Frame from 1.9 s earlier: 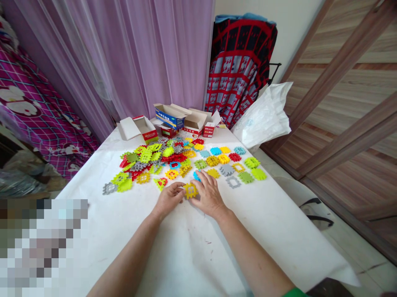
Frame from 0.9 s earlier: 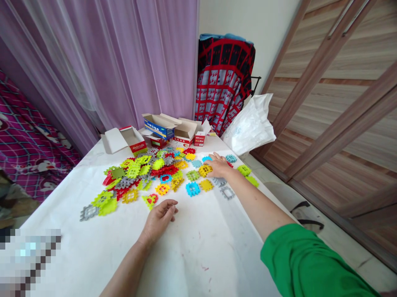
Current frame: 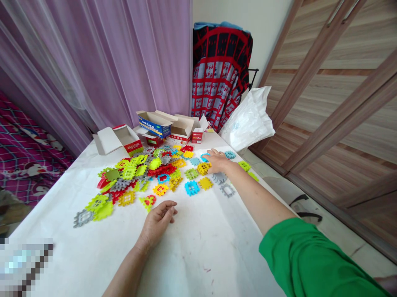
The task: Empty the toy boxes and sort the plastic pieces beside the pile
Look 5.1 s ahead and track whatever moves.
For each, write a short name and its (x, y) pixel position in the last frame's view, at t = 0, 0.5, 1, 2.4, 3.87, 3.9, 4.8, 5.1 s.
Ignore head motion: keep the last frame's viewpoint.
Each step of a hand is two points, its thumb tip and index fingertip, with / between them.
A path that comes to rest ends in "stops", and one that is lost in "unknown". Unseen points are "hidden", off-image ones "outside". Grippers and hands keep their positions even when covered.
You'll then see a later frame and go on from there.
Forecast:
left hand: (175, 209)/(176, 206) (165, 203)/(165, 201) (164, 210)/(164, 207) (165, 214)/(166, 212) stops
right hand: (210, 172)/(202, 160) (193, 193)/(186, 191) (192, 195)/(186, 193) (211, 173)/(211, 170) (232, 175)/(237, 170) (232, 175)/(237, 170) (237, 175)/(237, 171) (241, 174)/(238, 171)

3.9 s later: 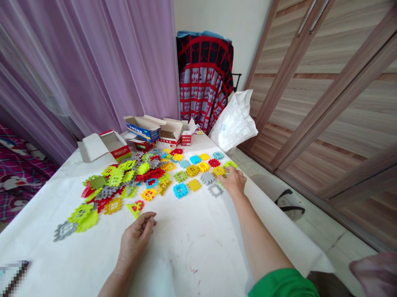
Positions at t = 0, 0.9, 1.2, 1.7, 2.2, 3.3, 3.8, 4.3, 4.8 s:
right hand: (220, 175)/(224, 170) (225, 175)/(224, 171) (228, 174)/(226, 171) (191, 172)/(197, 168) (193, 172)/(197, 166) (213, 171)/(217, 165) (191, 172)/(197, 165) (217, 170)/(216, 169) (218, 176)/(221, 171)

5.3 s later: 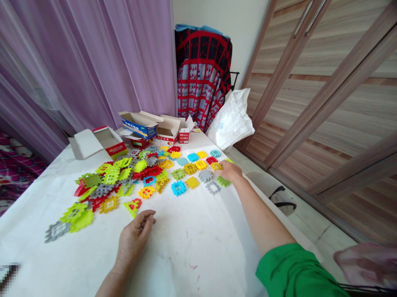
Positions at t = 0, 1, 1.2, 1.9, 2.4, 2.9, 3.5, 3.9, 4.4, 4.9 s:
bright yellow square frame piece: (216, 166) hidden hidden (200, 165) stops
left hand: (152, 217)/(153, 215) (152, 217)/(155, 214) (152, 217)/(155, 214) (149, 218)/(153, 213) (144, 233)/(150, 228) (141, 222)/(146, 223) (143, 213)/(148, 215) (137, 209)/(142, 211) (134, 207)/(139, 211) (138, 207)/(140, 203)
right hand: (216, 171)/(218, 167) (189, 170)/(195, 163) (190, 170)/(196, 162) (176, 210)/(175, 213) (178, 209)/(177, 212) (178, 208)/(178, 212) (153, 205)/(153, 210) (155, 205)/(155, 211) (152, 211)/(152, 217) (150, 217)/(150, 222)

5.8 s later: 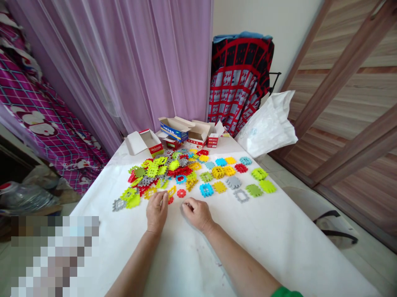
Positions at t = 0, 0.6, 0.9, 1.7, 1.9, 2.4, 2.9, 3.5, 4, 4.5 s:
bright yellow square frame piece: (172, 191) (181, 201) (185, 202) (178, 196) (179, 200) (180, 205) (179, 200) (198, 181) (231, 167) (229, 170)
left hand: (167, 195)/(169, 195) (173, 203)/(174, 204) (174, 203)/(175, 204) (175, 204)/(173, 203) (178, 208)/(177, 208) (175, 205)/(175, 205) (171, 200)/(173, 201) stops
right hand: (185, 205)/(183, 205) (189, 199)/(186, 196) (191, 198)/(185, 197) (186, 206)/(184, 193) (187, 202)/(184, 197) (187, 202)/(183, 198) (182, 210)/(184, 195) (200, 189)/(204, 180) (234, 171)/(237, 167) (230, 173)/(235, 170)

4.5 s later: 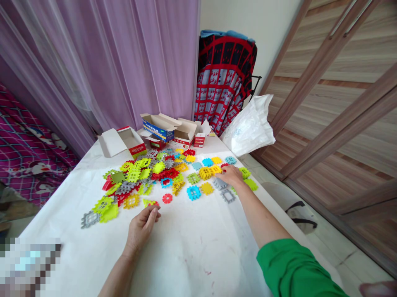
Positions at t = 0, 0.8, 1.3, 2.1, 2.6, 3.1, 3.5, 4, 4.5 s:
mustard yellow square frame piece: (131, 200) (131, 200) (131, 200) (135, 200) (142, 214) (155, 214) (156, 213) (159, 214) (169, 206)
left hand: (158, 209)/(160, 210) (156, 209)/(159, 210) (136, 210)/(131, 202) (134, 208)/(134, 205) (132, 208)/(135, 212) (149, 208)/(151, 212) (152, 211)/(152, 207) (155, 215)/(154, 209) (155, 216)/(157, 209)
right hand: (216, 174)/(221, 170) (171, 209)/(167, 211) (171, 212)/(166, 214) (169, 213)/(165, 215) (168, 214)/(164, 206) (166, 219)/(160, 205) (166, 216)/(161, 205) (163, 223)/(159, 202) (171, 212)/(169, 195)

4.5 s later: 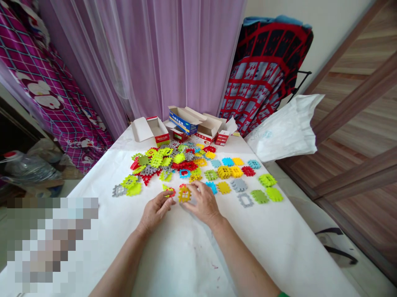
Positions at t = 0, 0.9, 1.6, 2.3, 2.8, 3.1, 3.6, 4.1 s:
mustard yellow square frame piece: (185, 194) (227, 168) stops
lime green toothed frame piece: (129, 181) (129, 181) (129, 181) (129, 181) (129, 181) (129, 181) (129, 181) (137, 181)
left hand: (173, 200)/(173, 194) (172, 197)/(173, 197) (172, 196)/(173, 196) (172, 195)/(170, 193) (171, 196)/(170, 195) (170, 196)/(171, 196) (139, 188)/(137, 182) (137, 187)/(133, 182)
right hand: (186, 200)/(187, 184) (231, 174)/(226, 167) (207, 185)/(202, 183) (174, 155)/(175, 158) unknown

